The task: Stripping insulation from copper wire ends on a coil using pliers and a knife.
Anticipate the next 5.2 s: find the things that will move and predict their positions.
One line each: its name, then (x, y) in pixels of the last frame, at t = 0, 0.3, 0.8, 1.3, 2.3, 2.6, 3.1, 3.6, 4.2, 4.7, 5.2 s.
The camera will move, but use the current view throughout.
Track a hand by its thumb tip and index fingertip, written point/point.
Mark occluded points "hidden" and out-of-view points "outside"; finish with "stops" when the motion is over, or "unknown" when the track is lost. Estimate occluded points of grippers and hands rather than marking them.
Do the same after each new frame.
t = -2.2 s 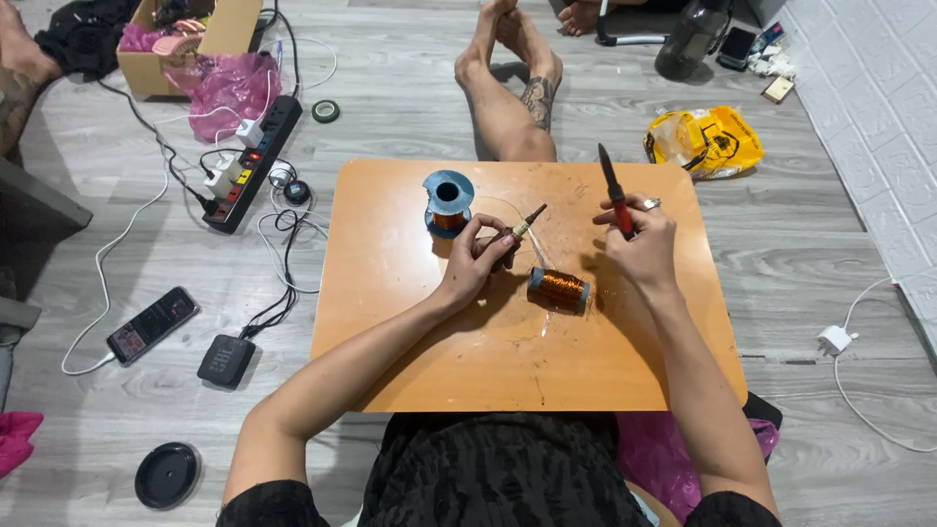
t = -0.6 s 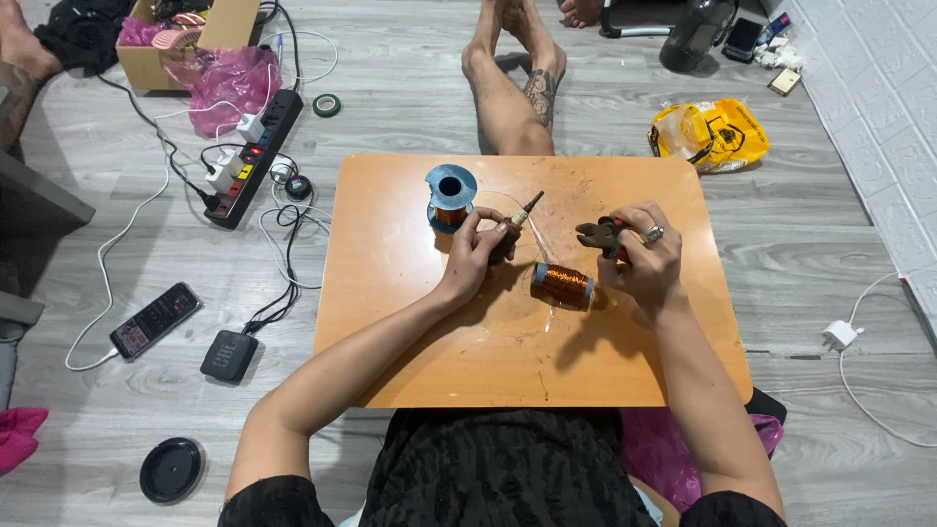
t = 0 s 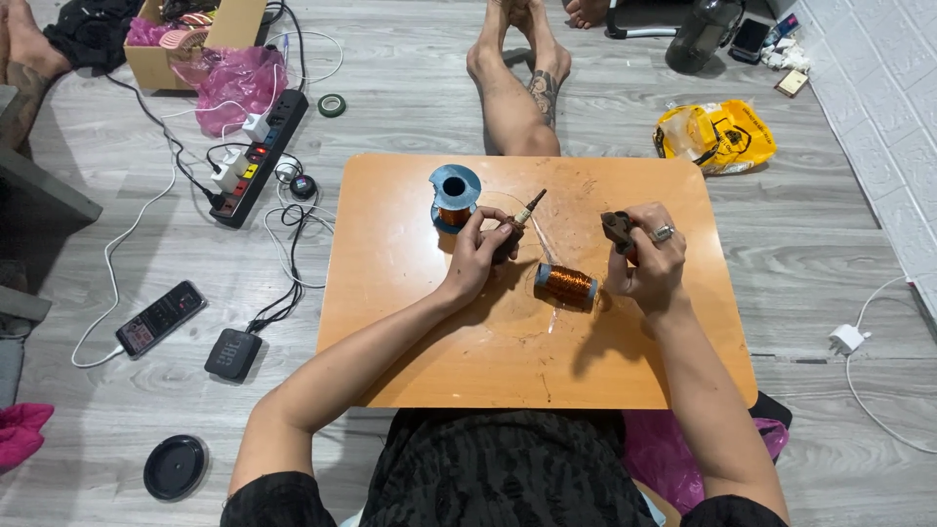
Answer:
red and black handled cutting pliers: (624, 236) (620, 229) (609, 225) (604, 226) (598, 225) (595, 226) (587, 232) (586, 233) (575, 235) stops
right hand: (626, 232)/(633, 262) (626, 228)/(632, 259) (618, 228)/(625, 255) (610, 229)/(621, 258) (604, 225)/(618, 255) (602, 227)/(614, 252) (592, 230)/(602, 236) (590, 233)/(604, 232) (588, 247)/(587, 231) (592, 251)/(591, 232) (579, 244)/(591, 239)

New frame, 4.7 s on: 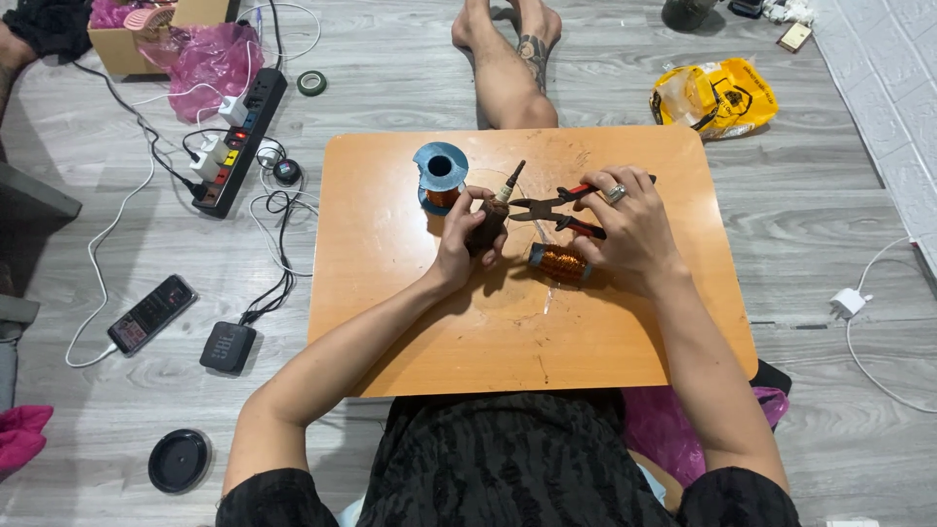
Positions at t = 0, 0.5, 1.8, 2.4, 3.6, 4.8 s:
right hand: (582, 226)/(580, 205) (569, 218)/(580, 213) (559, 229)/(569, 220) (558, 227)/(568, 220) (561, 224)/(571, 221) (561, 219)/(561, 181)

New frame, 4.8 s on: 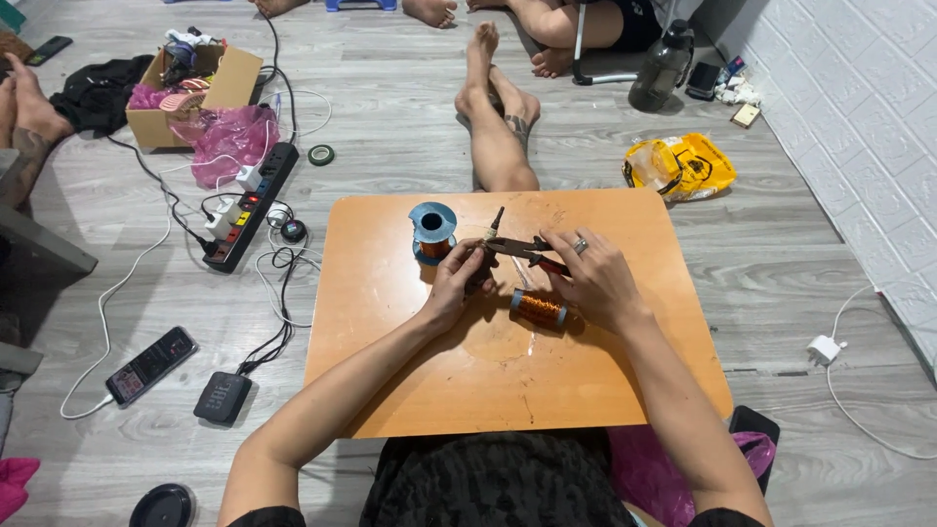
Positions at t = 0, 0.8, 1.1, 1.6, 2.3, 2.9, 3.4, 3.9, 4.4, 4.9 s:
left hand: (478, 249)/(489, 243) (469, 244)/(492, 253) (465, 243)/(488, 263) (463, 243)/(489, 256) (463, 239)/(495, 256) (472, 244)/(482, 247) stops
right hand: (544, 265)/(541, 231) (543, 275)/(549, 245) (542, 281)/(544, 248) (533, 286)/(533, 257) (539, 272)/(538, 252) (551, 260)/(564, 255) (549, 267)/(562, 263) (548, 276)/(556, 268) (554, 275)/(558, 267) (554, 266)/(554, 258)

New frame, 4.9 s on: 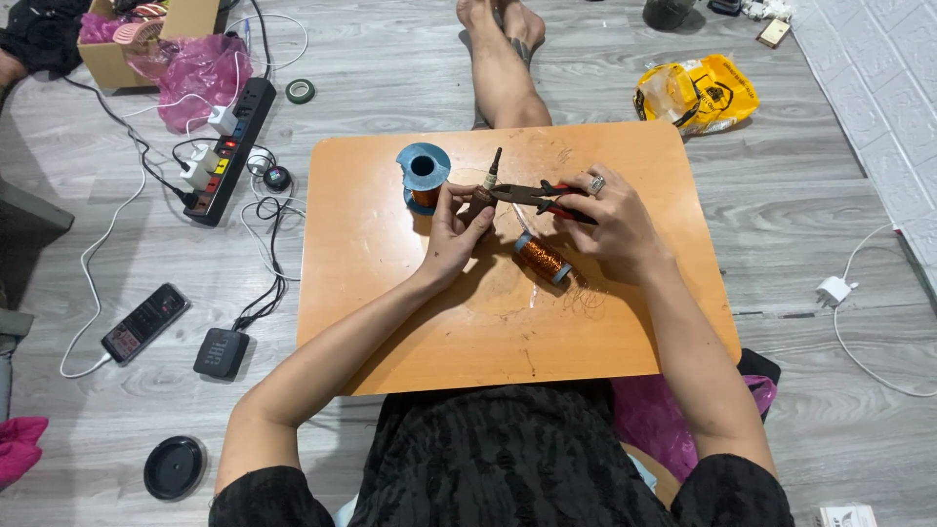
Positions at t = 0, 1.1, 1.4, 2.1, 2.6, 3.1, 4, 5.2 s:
red and black handled cutting pliers: (543, 198) (539, 207) (540, 214) (538, 224) (575, 164) (575, 163) (653, 135) (563, 191)
dark wound armature coil with metal shaft: (480, 206) (477, 206) (479, 211) (484, 217) (481, 204) (482, 205) (502, 275) (480, 211)
slim copper wire spool with small blue ends: (542, 259) (542, 259) (542, 259) (542, 259) (542, 259) (542, 259) (525, 302) (504, 238)
left hand: (489, 208)/(476, 193) (479, 206)/(484, 192) (478, 207)/(490, 187) (483, 215)/(495, 190) (478, 199)/(494, 186) (478, 201)/(491, 188) (515, 286)/(523, 261) (477, 207)/(489, 190)
right hand: (558, 215)/(558, 206) (549, 232)/(549, 202) (550, 225)/(537, 212) (556, 221)/(546, 239) (587, 167)/(571, 178) (574, 180)/(576, 180) (625, 145)/(638, 161) (567, 188)/(575, 199)

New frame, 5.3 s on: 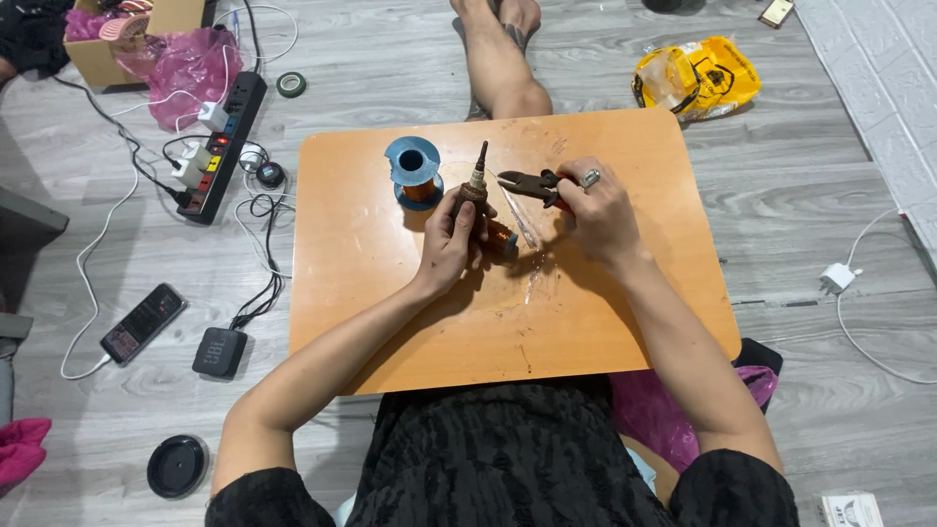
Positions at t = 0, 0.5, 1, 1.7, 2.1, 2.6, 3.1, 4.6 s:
right hand: (551, 184)/(564, 194) (529, 209)/(549, 198) (535, 196)/(549, 191) (545, 203)/(555, 203) (545, 203)/(553, 201) (539, 205)/(557, 201) (539, 210)/(559, 215) (536, 209)/(555, 208)

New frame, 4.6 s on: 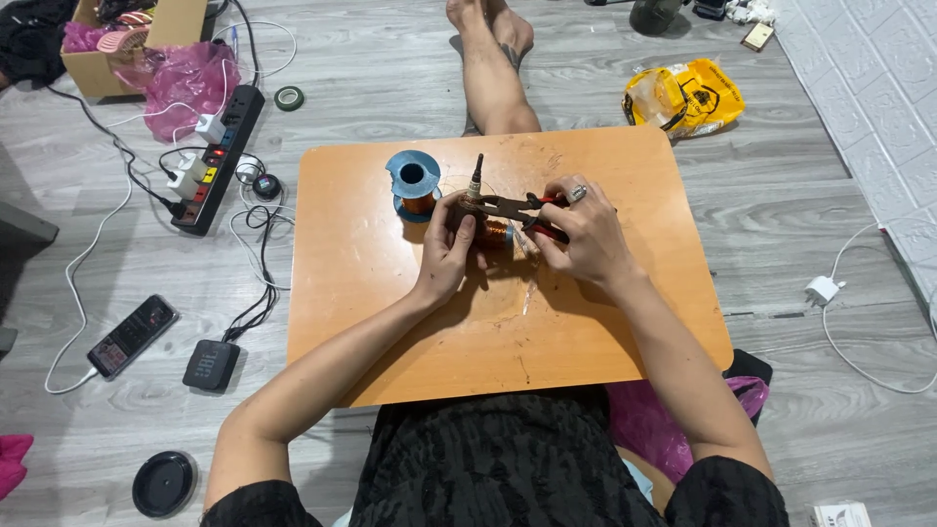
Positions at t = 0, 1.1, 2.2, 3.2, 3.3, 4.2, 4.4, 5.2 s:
right hand: (531, 226)/(550, 224) (534, 229)/(553, 228) (537, 227)/(555, 225) (538, 224)/(553, 219) (538, 224)/(553, 219) (531, 230)/(558, 224) (531, 234)/(557, 227) (526, 239)/(549, 244)

